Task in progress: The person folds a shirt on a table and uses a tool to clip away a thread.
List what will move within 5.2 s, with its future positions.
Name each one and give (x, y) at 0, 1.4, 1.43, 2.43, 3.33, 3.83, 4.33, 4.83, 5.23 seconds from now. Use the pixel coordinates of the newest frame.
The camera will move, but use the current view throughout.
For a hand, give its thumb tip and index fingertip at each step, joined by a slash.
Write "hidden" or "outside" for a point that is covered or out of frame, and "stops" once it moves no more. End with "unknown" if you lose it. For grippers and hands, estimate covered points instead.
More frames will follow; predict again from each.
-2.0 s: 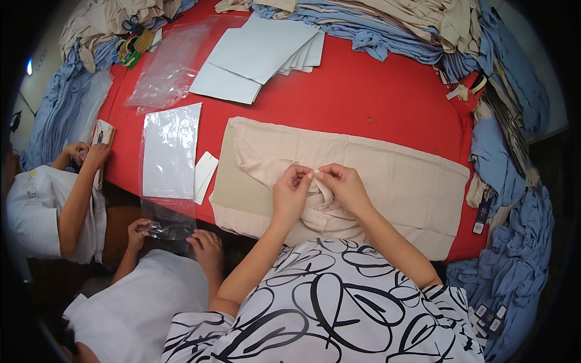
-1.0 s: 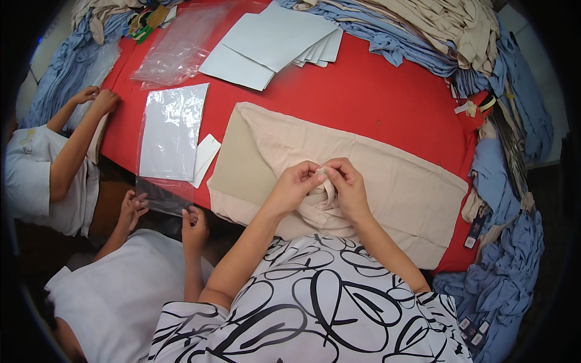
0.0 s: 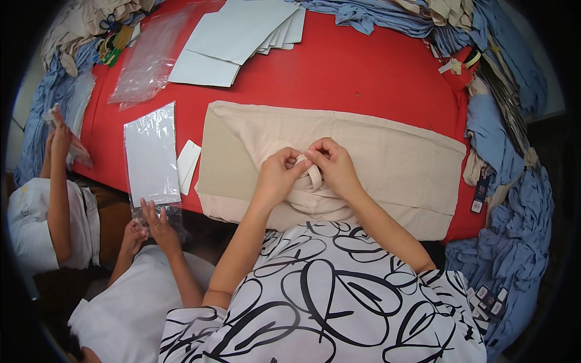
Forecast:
red thread snips: hidden (436, 49) (436, 49) (436, 49) (436, 49) (436, 49) (436, 49) (428, 43) (421, 71)
left hand: (306, 162)/(302, 160) (311, 160)/(306, 156) (310, 160)/(306, 157) (311, 160)/(308, 159) (306, 162)/(297, 161) (301, 159)/(301, 161) (300, 160)/(296, 152) (283, 177)/(283, 173) (289, 188)/(291, 181)
right hand: (308, 153)/(310, 155) (312, 149)/(312, 153) (313, 149)/(312, 152) (312, 147)/(310, 151) (310, 153)/(310, 154) (309, 152)/(306, 151) (305, 150)/(309, 146) (428, 49)/(432, 49) (428, 47)/(431, 49)

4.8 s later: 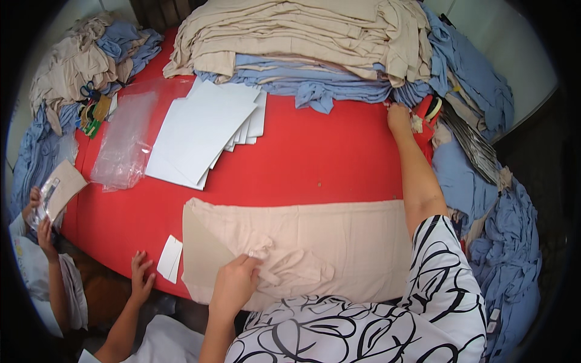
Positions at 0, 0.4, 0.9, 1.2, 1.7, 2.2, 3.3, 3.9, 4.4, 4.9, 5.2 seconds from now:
beige shirt: (307, 254) (306, 251) (311, 257) (314, 261) (316, 266) (318, 266) (308, 268) (298, 260) stops
red thread snips: (389, 104) (380, 147) (339, 267) (338, 304) (334, 303) (338, 302) (311, 270) (280, 266) (286, 262) (289, 255) (290, 252)
left hand: (258, 271)/(258, 267) (264, 280)/(266, 273) (303, 277)/(307, 268) (312, 276)/(314, 267) (315, 277)/(314, 269) (316, 274)/(315, 268) (271, 267)/(267, 255) (263, 258)/(257, 249) (271, 256)/(272, 246) stops
right hand: (390, 108)/(393, 107) (389, 107)/(392, 108) (338, 248)/(327, 237) (333, 288)/(321, 287) (333, 286)/(324, 286) (333, 286)/(326, 284) (303, 269)/(302, 266) (274, 260)/(274, 255) (277, 255)/(278, 247) (277, 252)/(279, 250) (280, 250)/(278, 249)

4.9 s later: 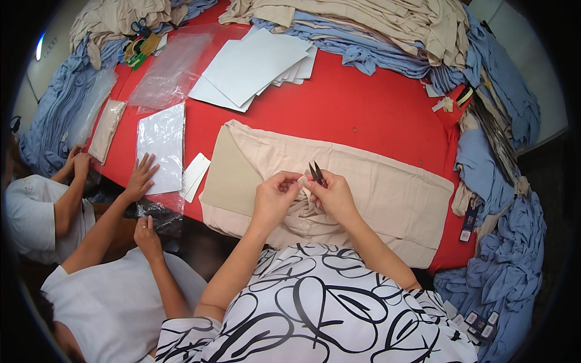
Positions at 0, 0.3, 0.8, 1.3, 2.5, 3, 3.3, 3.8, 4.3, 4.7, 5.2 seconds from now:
red thread snips: (319, 177) (320, 174) (318, 177) (318, 175) (432, 87) (427, 88) stops
left hand: (300, 182)/(299, 178) (300, 181)/(298, 178) (297, 180)/(295, 180) (298, 180)/(296, 181) (257, 173)/(262, 155) (255, 161)/(252, 149) (253, 159)/(250, 146) (246, 159)/(242, 146) (254, 165)/(247, 147) (255, 164)/(243, 146) (241, 144)/(234, 141)
right hand: (304, 181)/(306, 181) (308, 179)/(305, 179) (304, 183)/(303, 180) (305, 181)/(305, 181) (425, 89)/(434, 91) (353, 221)/(346, 207) (365, 206)/(361, 185) (371, 194)/(370, 175) (409, 198)/(425, 182) unknown

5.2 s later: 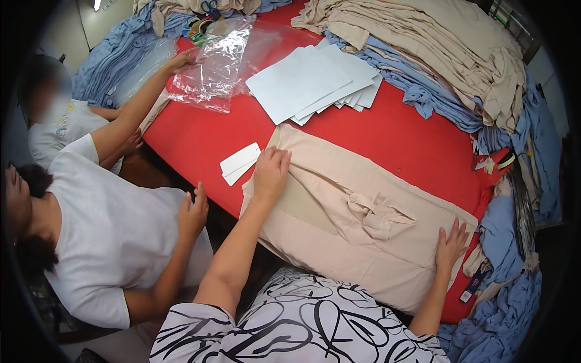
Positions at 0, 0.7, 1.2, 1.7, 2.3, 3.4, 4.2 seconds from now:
beige shirt: (354, 220) (360, 219) (354, 226) (356, 228) (365, 207) (362, 198) (359, 181)
left hand: (291, 154)/(284, 148) (279, 123)/(273, 123) (304, 212)/(306, 181) (301, 201)/(301, 180) (292, 193)/(292, 175) (278, 154)/(281, 145) (283, 146)/(284, 138)
right hand: (442, 230)/(457, 217) (333, 234)/(342, 203) (334, 235)/(344, 203) (308, 268)/(305, 260) (379, 297)/(397, 286) (440, 236)/(456, 230) (444, 182)/(442, 177)

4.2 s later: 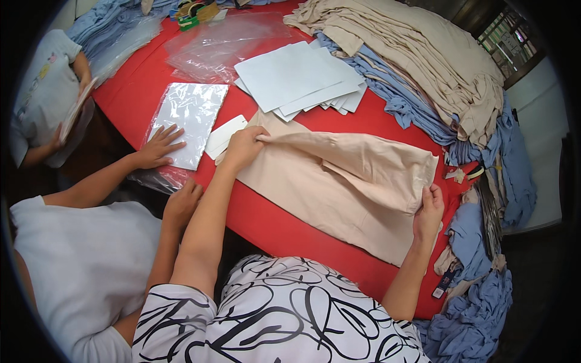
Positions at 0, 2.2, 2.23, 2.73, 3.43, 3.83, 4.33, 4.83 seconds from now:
beige shirt: (340, 181) (363, 205) (363, 205) (344, 199) (331, 189) (333, 190) (335, 189) (340, 191)
left hand: (262, 141)/(264, 134) (364, 203)/(369, 190) (366, 206)/(372, 191) (304, 173)/(316, 161) (320, 162)/(315, 156) (323, 156)/(318, 156) (321, 167)/(320, 161) (324, 163)/(320, 162)
right hand: (421, 187)/(419, 182) (368, 217)/(365, 208) (365, 217)/(362, 208) (365, 208)/(361, 200) (400, 187)/(400, 186) (368, 189)/(365, 184) (334, 170)/(332, 166) (331, 166)/(330, 166)

